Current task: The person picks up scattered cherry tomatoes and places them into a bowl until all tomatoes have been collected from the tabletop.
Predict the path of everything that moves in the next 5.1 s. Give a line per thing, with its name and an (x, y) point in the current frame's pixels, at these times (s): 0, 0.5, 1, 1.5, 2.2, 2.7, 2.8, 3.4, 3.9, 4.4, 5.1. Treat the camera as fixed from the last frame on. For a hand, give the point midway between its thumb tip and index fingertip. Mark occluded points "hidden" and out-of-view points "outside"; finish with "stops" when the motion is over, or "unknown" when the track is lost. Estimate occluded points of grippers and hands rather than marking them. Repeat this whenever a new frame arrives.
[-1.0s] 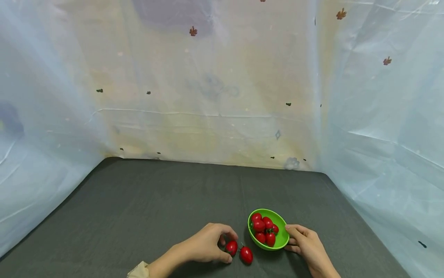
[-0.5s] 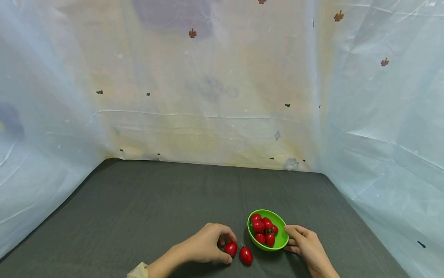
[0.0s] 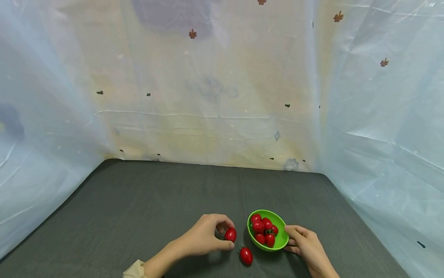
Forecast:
red cherry tomato: (230, 235) (236, 229) (257, 225) (266, 228) stops
red cherry tomato: (246, 256) (246, 256) (246, 256) (246, 256) (246, 256) (246, 256) (246, 256) (246, 256) (245, 257) (244, 260) (242, 265)
left hand: (232, 240) (239, 234) (259, 229) (268, 232) (267, 234) (250, 239) (247, 247) (244, 251) (246, 255) (246, 261) (243, 269)

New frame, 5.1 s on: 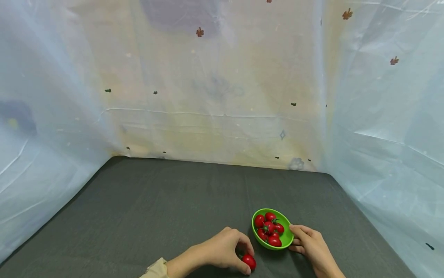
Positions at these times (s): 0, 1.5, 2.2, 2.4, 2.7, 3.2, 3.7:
red cherry tomato: (248, 263) (250, 239) (270, 224) (275, 226) (278, 228) (279, 227) (280, 231)
left hand: (249, 266) (253, 243) (273, 228) (277, 228) (280, 231) (283, 231) (284, 231)

